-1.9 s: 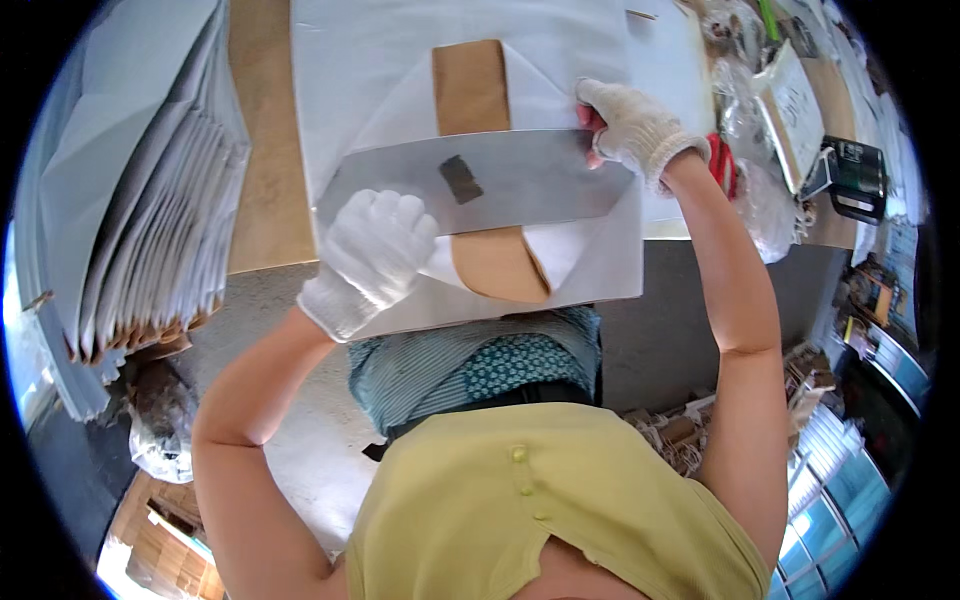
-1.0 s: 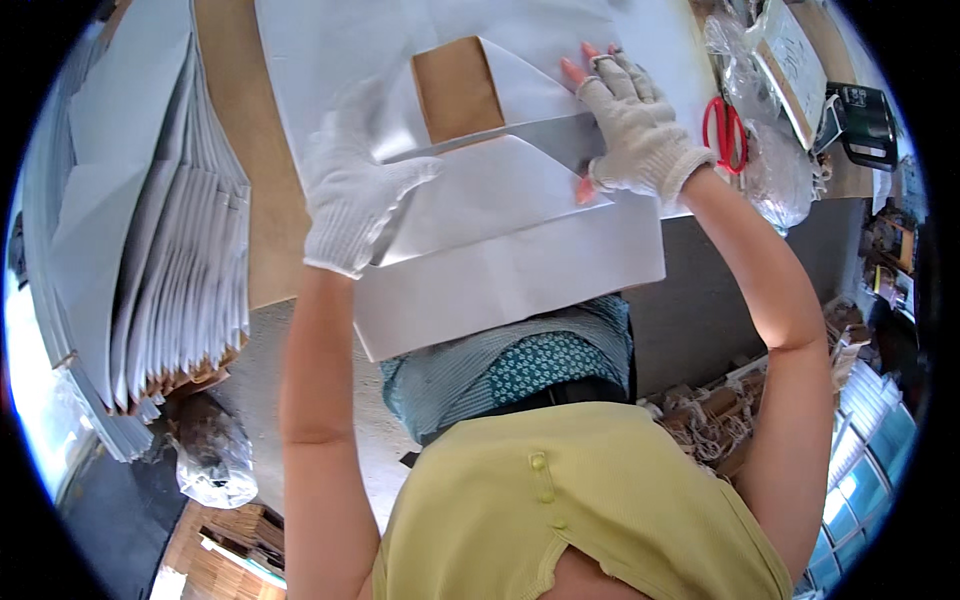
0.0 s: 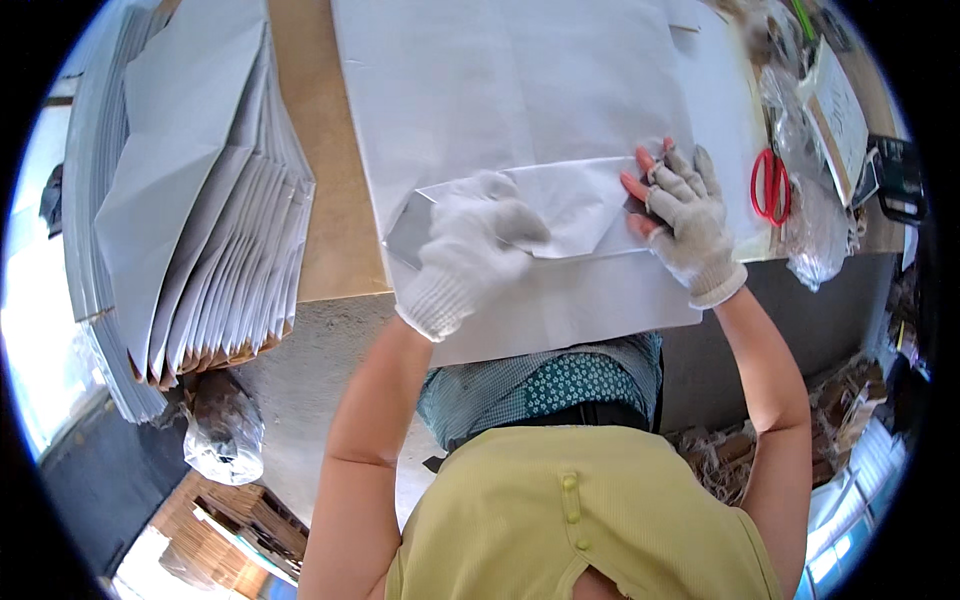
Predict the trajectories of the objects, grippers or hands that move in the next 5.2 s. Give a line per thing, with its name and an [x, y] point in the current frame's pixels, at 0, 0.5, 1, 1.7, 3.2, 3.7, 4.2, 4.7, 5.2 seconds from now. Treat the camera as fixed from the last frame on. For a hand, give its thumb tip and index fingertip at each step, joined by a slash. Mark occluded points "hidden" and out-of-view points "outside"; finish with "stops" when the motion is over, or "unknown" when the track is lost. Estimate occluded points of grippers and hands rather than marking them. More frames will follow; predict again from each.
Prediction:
grey metal template plate: [410, 228] [410, 228] [532, 200] outside [544, 34] stops
white paper bag with folded bottom: [518, 97] [517, 82] [502, 9] [195, 98] [180, 165] stops
flat white paper bag: [562, 307] [562, 307] [562, 307] [562, 307] [515, 108] [521, 109] [506, 58] [515, 77] [513, 91]
left hand: [517, 239]/[533, 228] [515, 206]/[502, 163] [361, 267]/[376, 233] [46, 263]/[60, 251] [372, 290]/[407, 269] [389, 279]/[413, 258] [389, 210]/[397, 232] [388, 200]/[388, 231] [476, 183]/[465, 153]
right hand: [643, 218]/[626, 173] [541, 187]/[527, 151] [663, 181]/[665, 155] [756, 74]/[752, 51] [716, 322]/[723, 320] [716, 314]/[704, 278] [743, 194]/[721, 153] [705, 140]/[694, 131] [687, 143]/[685, 140]

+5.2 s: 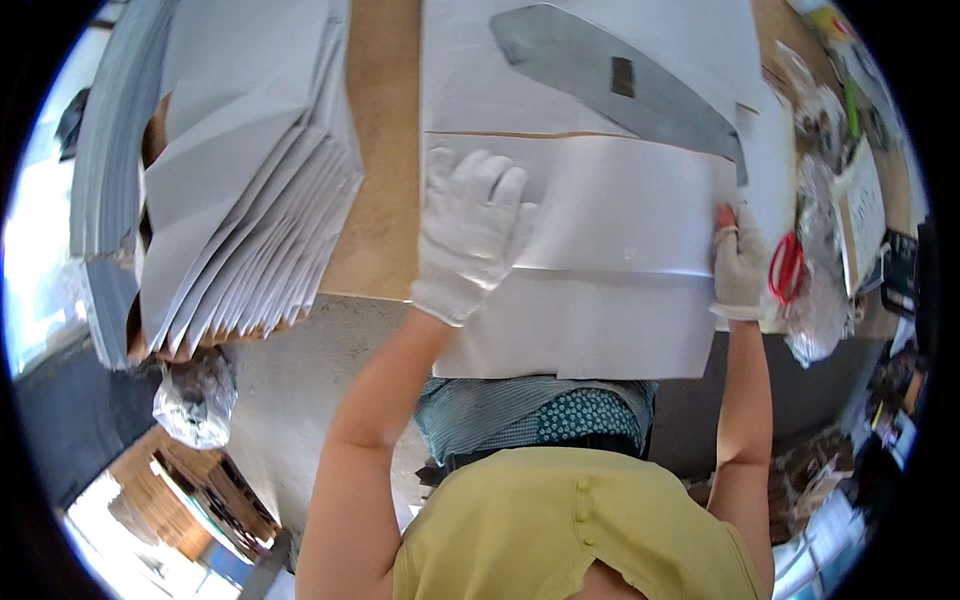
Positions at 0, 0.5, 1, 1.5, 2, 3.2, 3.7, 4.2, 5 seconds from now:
flat white paper bag: [578, 127] [581, 115] [577, 109] [574, 111] [572, 112] [573, 109] [569, 102] [559, 99] [564, 85]
left hand: [528, 212]/[526, 181] [524, 202]/[519, 165] [519, 195]/[515, 164] [516, 193]/[514, 165] [517, 194]/[515, 168] [515, 189]/[514, 165] [560, 232]/[569, 204] [595, 257]/[606, 222] [619, 241]/[609, 238]
right hand: [725, 215]/[722, 210] [723, 205]/[721, 209] [623, 255]/[642, 242] [616, 265]/[639, 252] [617, 274]/[634, 253] [621, 266]/[634, 247] [622, 267]/[644, 257] [623, 266]/[639, 246] [643, 260]/[651, 242]

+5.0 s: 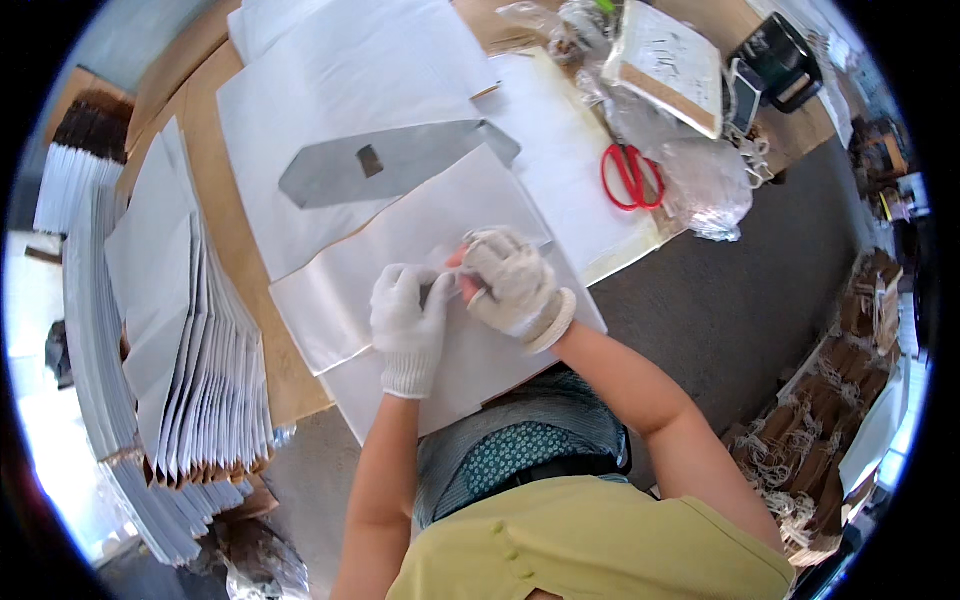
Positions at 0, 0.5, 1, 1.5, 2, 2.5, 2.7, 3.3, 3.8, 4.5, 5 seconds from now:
flat white paper bag: [375, 187] [369, 207] [374, 174] [371, 169] [372, 165] [370, 169] [373, 167] [374, 167] [373, 167] [370, 170] [375, 183]
white square cover with writing: [669, 63] [669, 63] [669, 63] [660, 44] [675, 39] [664, 44] [677, 41] [669, 44] [674, 45] [679, 38] [670, 58]
left hand: [446, 280]/[435, 283] [426, 277]/[421, 280] [412, 283]/[415, 282] [413, 286]/[416, 283] stops
right hand: [471, 281]/[460, 263] [477, 274]/[467, 264] [622, 158]/[614, 149] [698, 111]/[692, 102] [703, 96]/[709, 95] [667, 98]/[676, 103] [692, 88]/[688, 89] [665, 99]/[671, 96] [667, 99]/[671, 91] [700, 87]/[683, 80] [705, 120]/[685, 103]

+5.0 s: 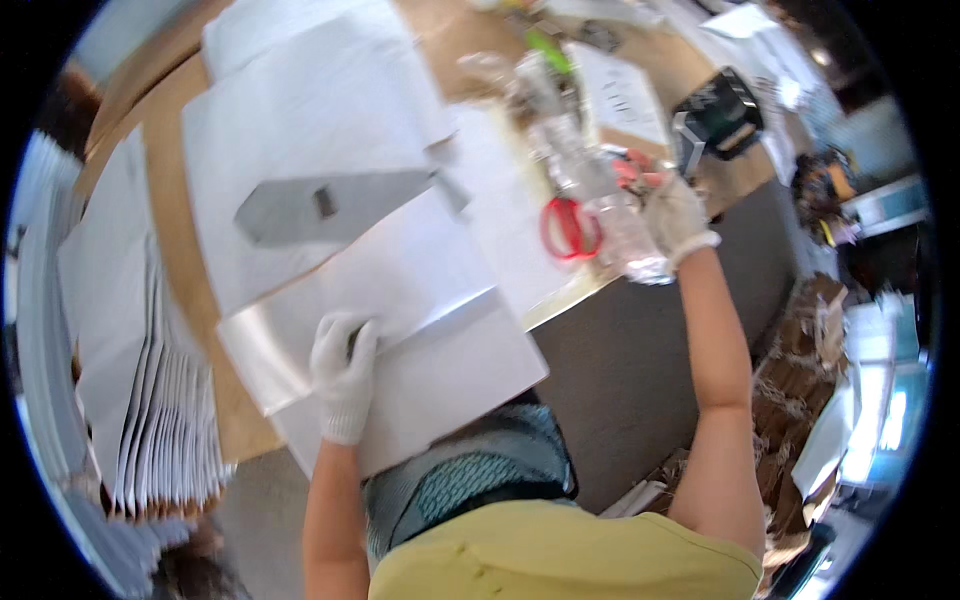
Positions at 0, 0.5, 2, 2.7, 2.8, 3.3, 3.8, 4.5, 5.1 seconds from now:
flat white paper bag: [330, 225] [333, 253] [332, 264] [335, 260] [335, 261] [337, 260] [337, 260] [329, 266] [326, 269]
left hand: [368, 331]/[368, 324] [356, 325]/[365, 309] [418, 371]/[386, 320] [425, 375]/[404, 325] [423, 377]/[398, 323] [420, 386]/[411, 339] [420, 386]/[405, 334] [367, 356]/[353, 317] [371, 353]/[362, 317]
right hand: [647, 175]/[629, 157] [447, 368]/[408, 348] [462, 330]/[436, 307] [459, 330]/[436, 308] [459, 331]/[435, 308] [455, 330]/[434, 309] [457, 331]/[433, 310] [446, 363]/[408, 342] [444, 357]/[400, 338]

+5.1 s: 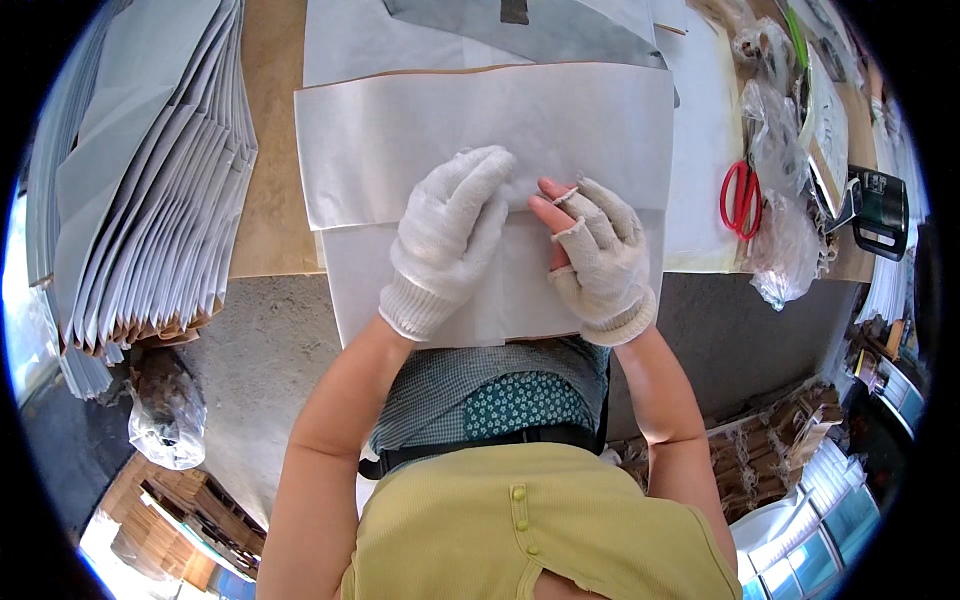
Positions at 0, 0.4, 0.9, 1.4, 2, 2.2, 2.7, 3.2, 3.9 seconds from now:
flat white paper bag: [483, 78] [488, 77] [485, 77] [479, 80] [479, 76] [493, 76] [463, 46] hidden hidden
left hand: [491, 203]/[508, 156] [537, 242]/[541, 172] [580, 260]/[608, 206] [447, 174]/[443, 135] [419, 181]/[400, 128] [349, 199]/[286, 153] [197, 141]/[194, 142] unknown
right hand: [567, 247]/[539, 204] [618, 222]/[619, 187] [625, 208]/[629, 182] [546, 194]/[578, 171] [597, 203]/[600, 177] [685, 179]/[678, 160] [734, 145]/[718, 135] [760, 143]/[750, 134] unknown

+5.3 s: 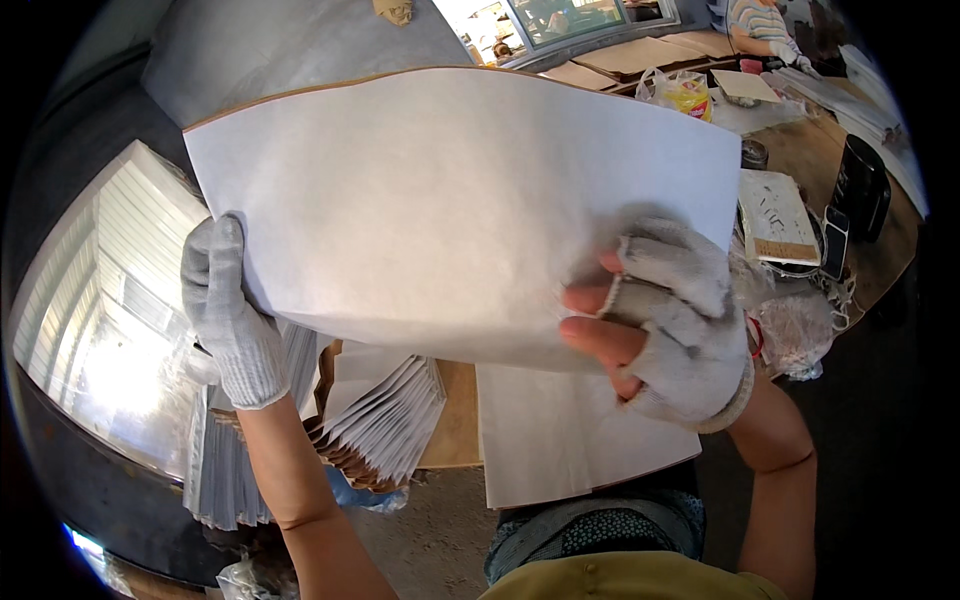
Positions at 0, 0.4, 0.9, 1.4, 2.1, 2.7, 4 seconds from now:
flat white paper bag: [458, 217] [463, 221] [475, 213] [666, 151] [751, 189] stops
flat white paper bag: [562, 427] [562, 427] [562, 427] [562, 427] [562, 427] [535, 351] [507, 343]
left hand: [225, 224]/[237, 227] [231, 233]/[244, 233] [228, 206]/[241, 190] [306, 175]/[293, 144] [491, 352]/[489, 328] [483, 465]/[489, 451] [541, 405]/[529, 382]
right hand: [600, 335]/[577, 331] [591, 358]/[567, 327] [645, 329]/[645, 302] [814, 216]/[805, 214] [724, 356]/[716, 347] [709, 460]/[686, 437] [666, 329]/[676, 337]

